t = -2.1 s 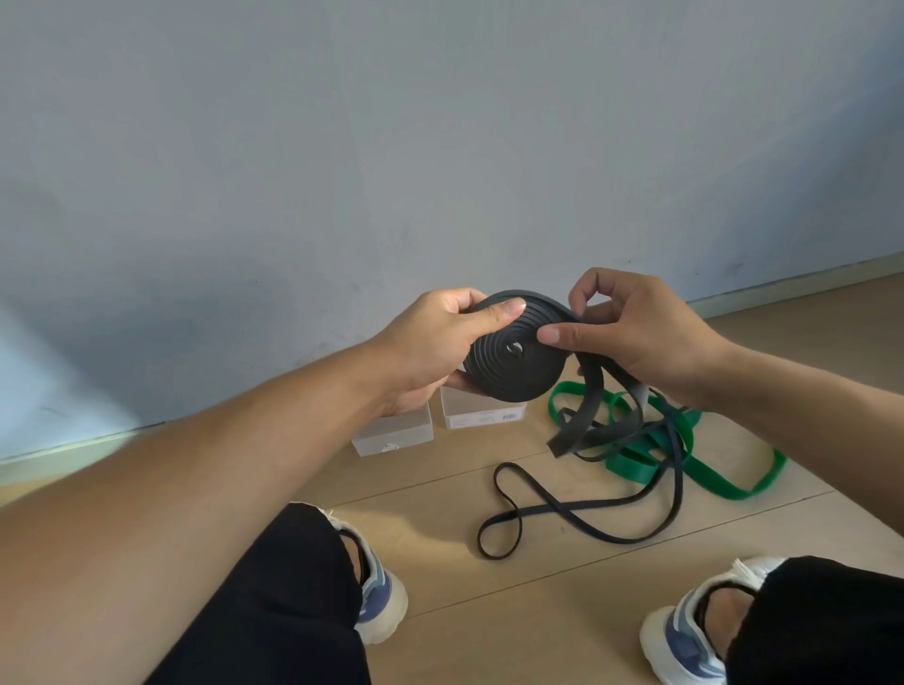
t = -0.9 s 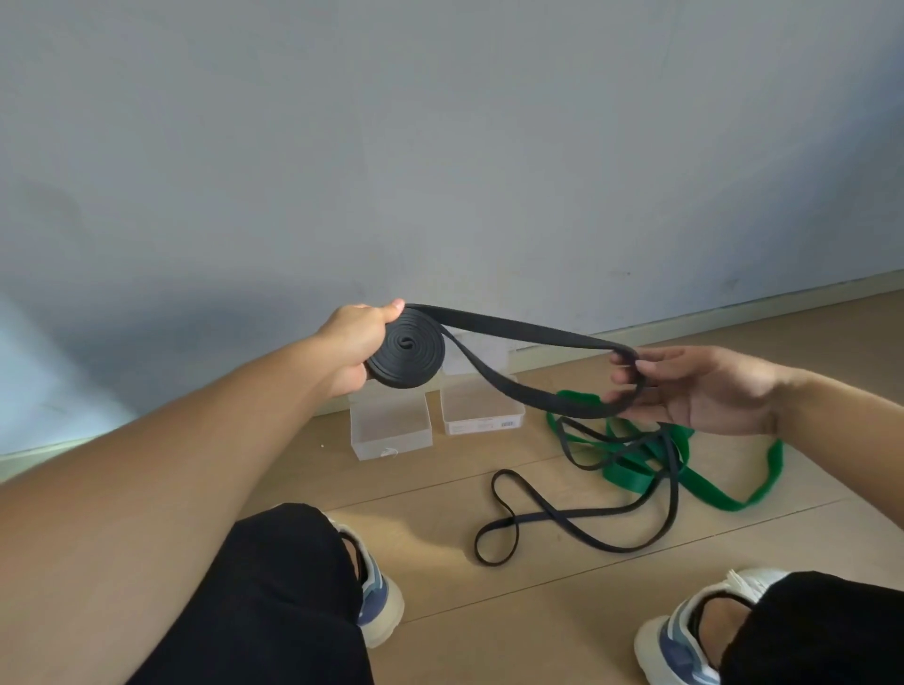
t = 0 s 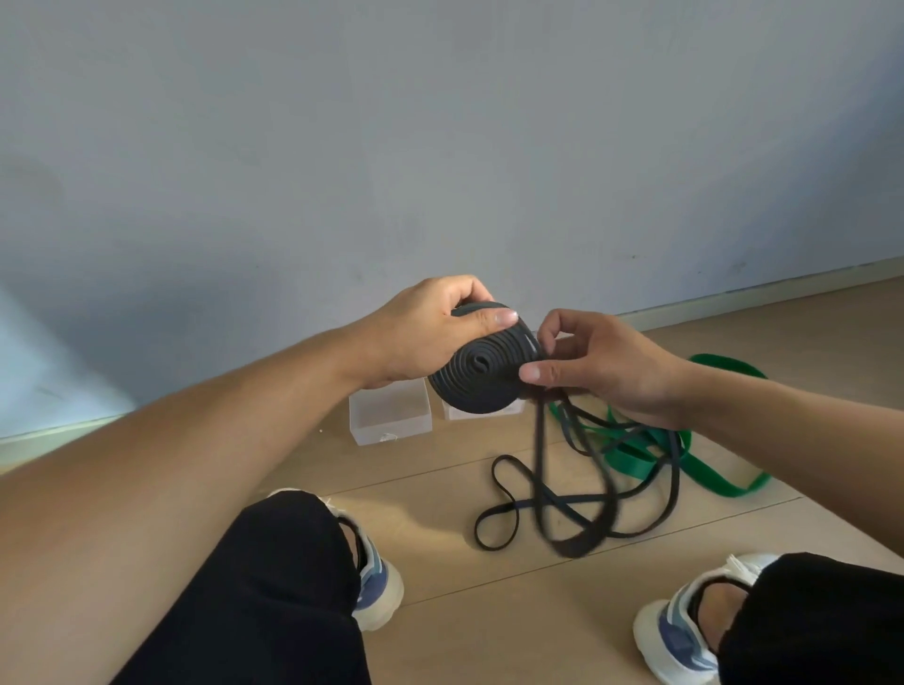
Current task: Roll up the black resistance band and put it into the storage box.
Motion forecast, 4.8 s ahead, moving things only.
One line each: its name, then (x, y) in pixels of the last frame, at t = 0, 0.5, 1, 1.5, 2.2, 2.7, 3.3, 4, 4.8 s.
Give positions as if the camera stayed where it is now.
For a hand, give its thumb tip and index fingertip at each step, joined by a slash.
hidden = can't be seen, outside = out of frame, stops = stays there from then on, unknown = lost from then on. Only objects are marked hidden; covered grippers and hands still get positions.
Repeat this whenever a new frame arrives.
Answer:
black resistance band: (483, 363) (470, 348) (491, 300) (517, 362) (538, 379) (537, 322) (550, 374) (523, 373) (387, 371)
left hand: (514, 311)/(498, 327) (494, 291)/(480, 314) (474, 240)/(489, 266) (539, 319)/(516, 328) (547, 350)/(531, 348) (512, 316)/(511, 303) (519, 366)/(508, 357) (533, 347)/(527, 347) (393, 353)/(394, 368)
right hand: (526, 377)/(549, 358) (556, 342)/(557, 339) (528, 319)/(551, 318) (546, 350)/(564, 327) (549, 358)/(570, 334) (573, 314)/(594, 303) (555, 356)/(590, 331) (556, 335)/(541, 309) (386, 415)/(384, 327)

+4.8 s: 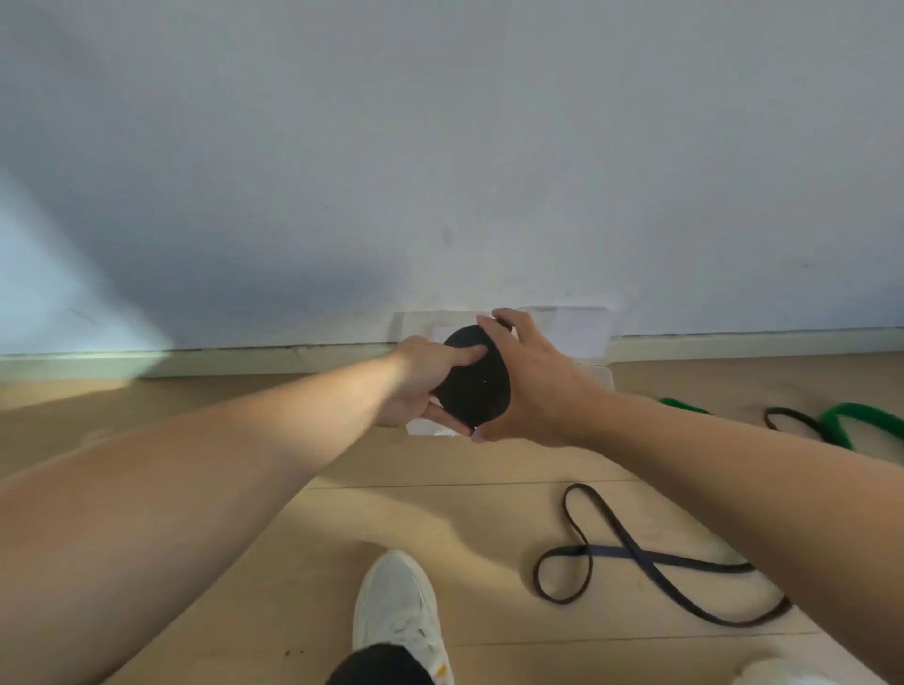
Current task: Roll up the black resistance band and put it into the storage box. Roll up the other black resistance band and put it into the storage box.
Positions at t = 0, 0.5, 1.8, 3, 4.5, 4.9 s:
black resistance band: (476, 377) (458, 371) (455, 419) (468, 418) (478, 428) (478, 428)
black resistance band: (653, 559) (653, 559) (653, 559) (653, 559) (706, 573) (747, 473)
left hand: (489, 355)/(482, 371) (407, 391)/(383, 379) (431, 443)/(442, 447) (467, 436)/(452, 413) (551, 570)/(554, 561) (783, 417)/(779, 411)
right hand: (470, 440)/(480, 315) (454, 403)/(471, 344) (446, 446)/(466, 414) (473, 439)/(483, 406) (639, 617)/(629, 587) (754, 518)/(768, 531)

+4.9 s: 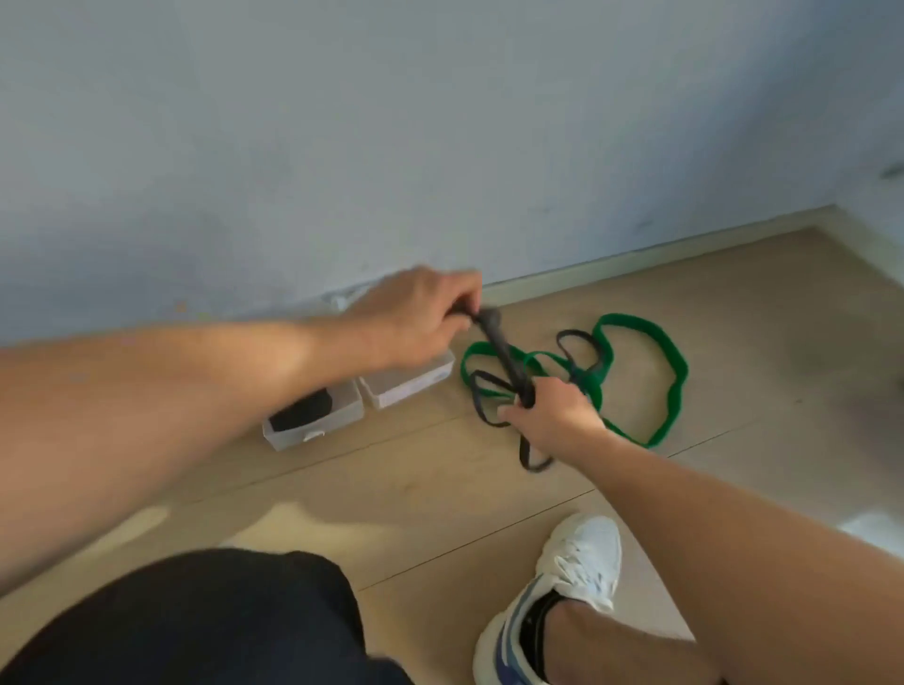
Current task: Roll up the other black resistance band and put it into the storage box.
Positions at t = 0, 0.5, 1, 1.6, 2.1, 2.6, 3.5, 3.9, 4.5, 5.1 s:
black resistance band: (520, 381) (682, 280) (718, 394) (693, 478) (489, 512) (470, 447) (483, 328) (501, 291) (514, 337) (502, 285)
left hand: (471, 319)/(470, 315) (419, 17)/outside (497, 365)/(494, 376) (470, 362)/(454, 376) (471, 374)/(438, 402) (437, 326)/(404, 346) (468, 292)/(457, 308) (477, 263)/(466, 292) (467, 301)/(475, 337) (468, 265)/(475, 294)
right hand: (502, 407)/(516, 414) (688, 281)/(706, 291) (701, 329)/(697, 324) (723, 456)/(698, 406) (439, 423)/(431, 404) (444, 360)/(433, 357) (458, 321)/(450, 293) (476, 294)/(468, 256) (454, 315)/(492, 150) (459, 290)/(535, 91)

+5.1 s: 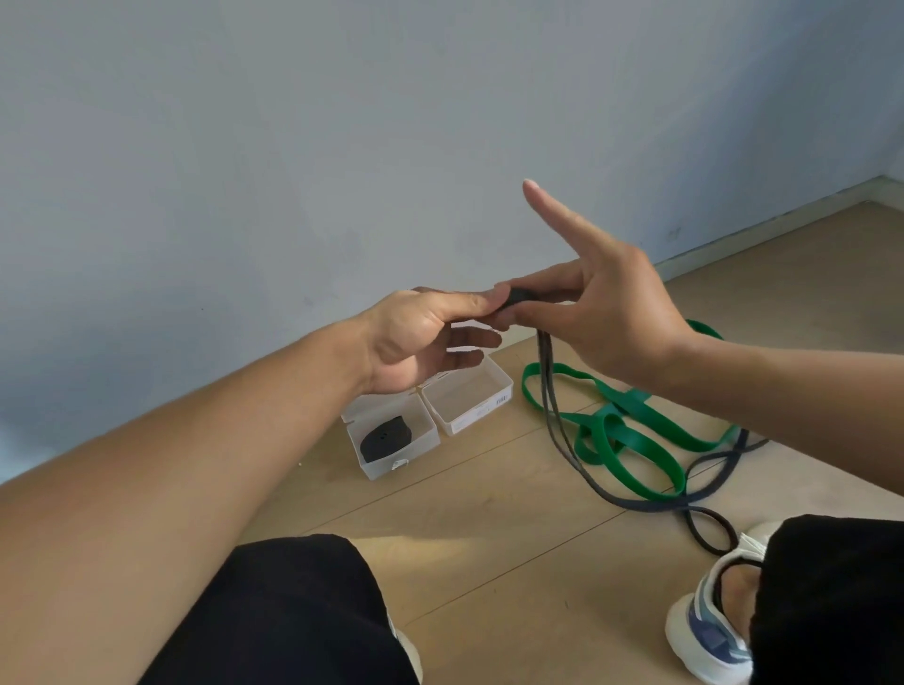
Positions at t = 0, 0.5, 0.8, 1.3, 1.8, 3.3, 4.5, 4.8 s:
black resistance band: (523, 299) (543, 322) (530, 324) (535, 328) (519, 305) (527, 307) (490, 317) (513, 318)
left hand: (507, 295)/(515, 314) (532, 315)/(508, 326) (514, 323)/(521, 338) (527, 316)/(527, 336) (504, 295)/(526, 322) (517, 301)/(521, 330) (482, 315)/(512, 331) (511, 301)/(505, 343)
right hand: (503, 312)/(532, 179) (506, 323)/(490, 207) (504, 334)/(500, 310) (500, 334)/(504, 323) (491, 328)/(488, 306) (495, 323)/(486, 310) (471, 346)/(448, 304) (488, 334)/(475, 319)

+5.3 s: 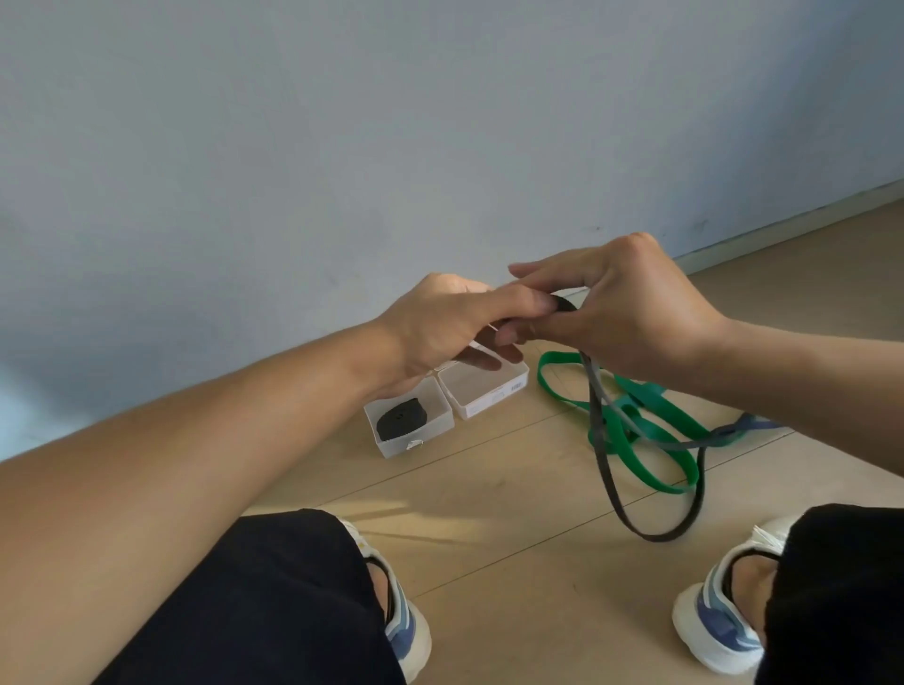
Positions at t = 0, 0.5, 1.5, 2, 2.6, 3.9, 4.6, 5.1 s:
black resistance band: (551, 308) (516, 276) (529, 275) (520, 281) (501, 267) (498, 256) (500, 240) (516, 273)
left hand: (553, 306)/(538, 325) (509, 252)/(543, 307) (523, 258)/(527, 297) (554, 262)/(533, 320) (509, 250)/(541, 285) (503, 224)/(547, 285) (503, 197)/(552, 268) (554, 260)/(535, 319)
right hand: (509, 331)/(499, 301) (504, 287)/(493, 270) (508, 285)/(491, 262) (526, 269)/(498, 262) (508, 278)/(493, 255) (499, 263)/(479, 226) (500, 257)/(478, 223) (516, 278)/(493, 264)

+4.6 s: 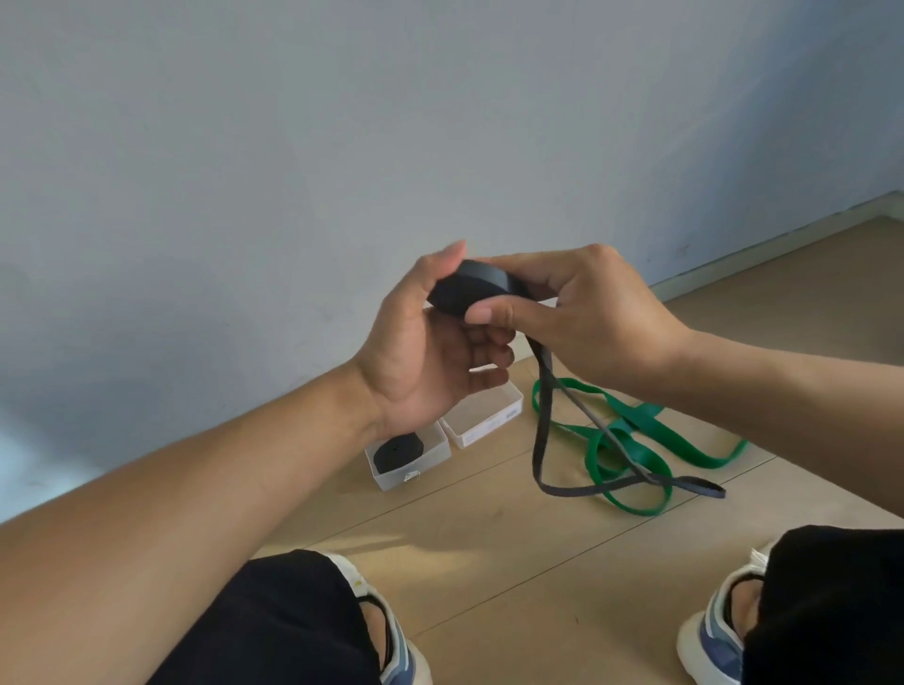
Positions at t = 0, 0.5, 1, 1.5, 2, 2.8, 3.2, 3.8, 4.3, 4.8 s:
black resistance band: (473, 290) (492, 316) (486, 289) (473, 290) (491, 320) (494, 326) (468, 296) (477, 320) (460, 283) (461, 297)
left hand: (474, 251)/(525, 312) (525, 305)/(514, 357) (465, 245)/(531, 333) (454, 240)/(527, 315) (498, 274)/(508, 338) (497, 270)/(513, 329) (466, 243)/(507, 302) (484, 263)/(500, 315) (422, 228)/(485, 290) (413, 256)/(503, 306)
right hand: (473, 306)/(452, 275) (492, 322)/(470, 309) (500, 293)/(492, 294) (475, 295)/(458, 283) (487, 310)/(468, 309) (499, 314)/(483, 312) (476, 310)/(463, 295) (476, 315)/(469, 315) (485, 297)/(468, 291) (474, 310)/(462, 303)

